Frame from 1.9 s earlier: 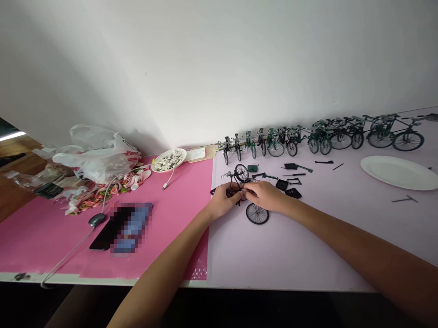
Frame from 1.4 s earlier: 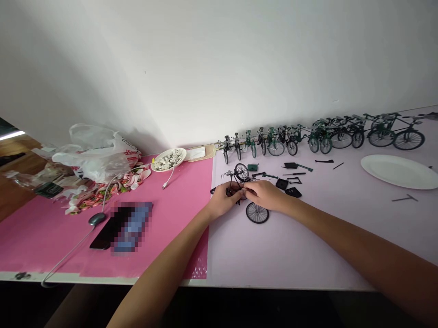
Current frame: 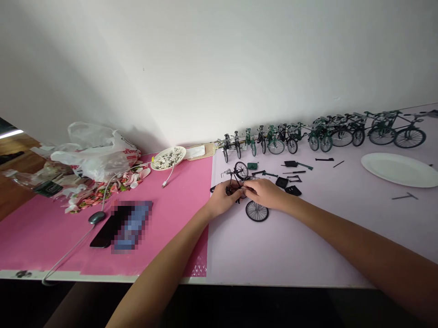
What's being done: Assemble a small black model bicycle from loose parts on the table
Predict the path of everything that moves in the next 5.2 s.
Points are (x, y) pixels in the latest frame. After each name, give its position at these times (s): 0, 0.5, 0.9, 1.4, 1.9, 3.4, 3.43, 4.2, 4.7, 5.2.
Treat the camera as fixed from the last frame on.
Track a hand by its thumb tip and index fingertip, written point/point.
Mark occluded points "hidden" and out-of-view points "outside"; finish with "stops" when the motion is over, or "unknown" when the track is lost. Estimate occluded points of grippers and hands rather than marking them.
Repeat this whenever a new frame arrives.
left hand: (245, 190)/(245, 190) (245, 190)/(245, 191) (245, 190)/(245, 191) (245, 189)/(245, 190) (245, 189)/(244, 190) (243, 191)/(243, 191) (243, 191)/(243, 191) (245, 188)/(244, 182) (246, 188)/(245, 182) (245, 184)/(243, 185)
right hand: (246, 191)/(251, 196) (246, 191)/(252, 196) (246, 191)/(250, 196) (245, 191)/(250, 196) (246, 191)/(249, 195) (244, 184)/(245, 190) (243, 184)/(246, 190) (243, 184)/(242, 185) stops

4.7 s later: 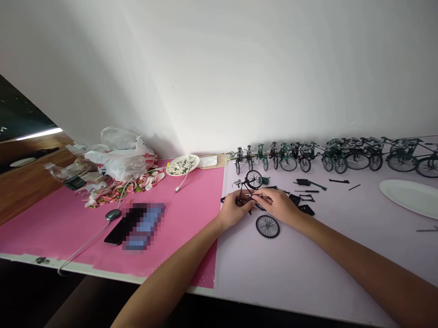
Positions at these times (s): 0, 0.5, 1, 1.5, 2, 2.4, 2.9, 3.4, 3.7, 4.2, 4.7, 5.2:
left hand: (258, 201)/(256, 195) (258, 197)/(254, 198) (255, 195)/(253, 196) (254, 195)/(252, 194) (250, 192)/(251, 190) (251, 192)/(251, 190) (250, 191)/(251, 189) (251, 192)/(250, 187) (256, 198)/(250, 188) stops
right hand: (255, 197)/(254, 198) (257, 197)/(256, 196) (258, 198)/(254, 197) (256, 197)/(258, 199) (253, 199)/(254, 203) (252, 200)/(252, 204) (252, 197)/(252, 199) (253, 195)/(256, 195) (253, 194)/(257, 194) (268, 185)/(264, 189) (259, 194)/(256, 192) (258, 197)/(255, 197)

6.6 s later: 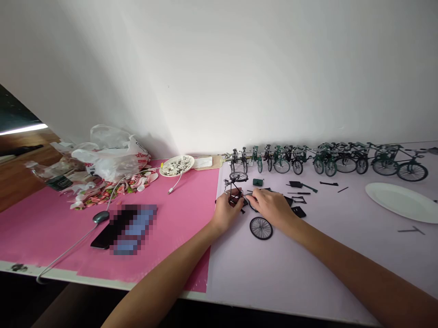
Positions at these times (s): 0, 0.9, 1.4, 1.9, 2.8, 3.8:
right hand: (249, 196)/(256, 201) (251, 197)/(259, 205) (251, 199)/(254, 202) (250, 197)/(255, 203) (253, 193)/(255, 197) (262, 196)/(269, 193)

